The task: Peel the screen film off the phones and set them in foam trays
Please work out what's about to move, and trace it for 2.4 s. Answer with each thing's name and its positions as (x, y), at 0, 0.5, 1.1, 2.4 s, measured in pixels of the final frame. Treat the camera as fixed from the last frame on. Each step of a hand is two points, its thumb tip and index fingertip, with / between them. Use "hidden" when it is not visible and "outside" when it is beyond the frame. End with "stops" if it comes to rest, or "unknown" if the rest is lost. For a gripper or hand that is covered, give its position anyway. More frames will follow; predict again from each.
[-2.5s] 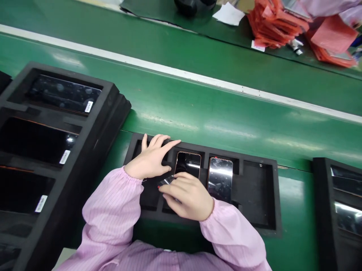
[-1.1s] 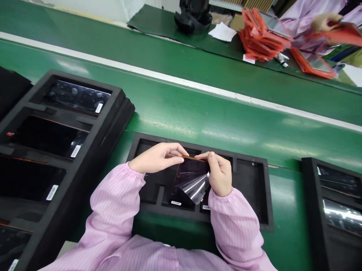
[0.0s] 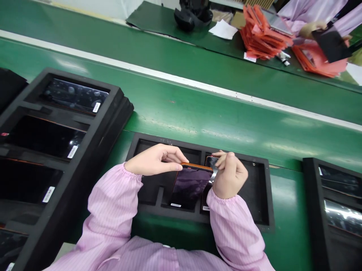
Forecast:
orange-edged phone: (191, 187) (187, 169) (185, 158) (175, 160)
left hand: (183, 169)/(186, 165) (183, 143)/(187, 137) (138, 116)/(154, 108) (139, 110)/(156, 100)
right hand: (230, 155)/(218, 169) (198, 157)/(196, 142) (186, 172)/(192, 147) (182, 175)/(181, 154)

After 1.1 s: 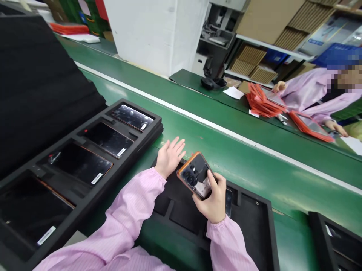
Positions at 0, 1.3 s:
orange-edged phone: (197, 178) (189, 178)
left hand: (170, 139)/(181, 136) (176, 137)/(190, 134)
right hand: (197, 190)/(207, 169) (192, 191)/(197, 172)

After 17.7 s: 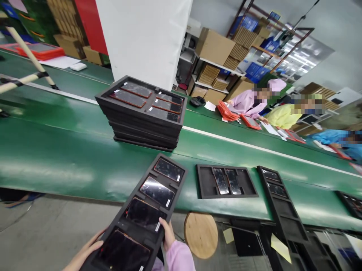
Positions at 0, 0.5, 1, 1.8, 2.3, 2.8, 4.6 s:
stack of black foam trays with phones: (144, 211) (112, 190) (118, 171) (186, 168) stops
left hand: (99, 236)/(104, 224) (58, 199)/(65, 203) (72, 176)/(65, 177) (181, 185)/(180, 182) (197, 184)/(189, 178) (194, 186)/(188, 182) (228, 185)/(227, 183)
right hand: (160, 221)/(161, 216) (104, 227)/(111, 218) (178, 209)/(177, 210) (240, 202)/(244, 193) (239, 201)/(243, 193) (238, 200)/(237, 197) (261, 191)/(271, 189)

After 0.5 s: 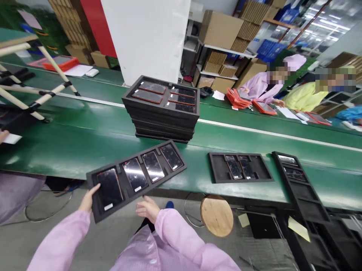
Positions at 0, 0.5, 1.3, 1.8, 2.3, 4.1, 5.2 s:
stack of black foam trays with phones: (139, 175) (142, 160) (222, 153) stops
left hand: (101, 181)/(106, 185) (108, 164)/(103, 165) (197, 170)/(195, 168) (210, 171)/(202, 165) (208, 173)/(202, 169) (242, 169)/(241, 169) (239, 172)/(242, 167)
right hand: (137, 202)/(141, 197) (195, 191)/(194, 192) (255, 186)/(260, 178) (255, 185)/(258, 178) (253, 184)/(252, 181) (278, 176)/(289, 174) (257, 160)/(257, 154)

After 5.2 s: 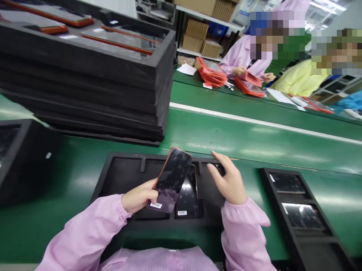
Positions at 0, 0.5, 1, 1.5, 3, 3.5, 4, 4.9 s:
orange-edged phone: (170, 180) (166, 180) (166, 176) (166, 177) (176, 181) (176, 182) stops
clear screen film: (170, 180) (166, 180) (182, 184) (183, 188) (179, 181) (164, 195) (172, 199) (179, 181)
left hand: (154, 202)/(173, 184) (160, 168)/(179, 184) (159, 170)/(175, 181) (157, 171)/(173, 181) (165, 207)/(174, 190) unknown
right hand: (211, 165)/(213, 152) (176, 153)/(173, 150) (180, 153)/(186, 155) (180, 152)/(187, 154) (176, 191)/(177, 201) (148, 223)/(146, 211) (175, 202)/(168, 204) (183, 163)/(185, 162)

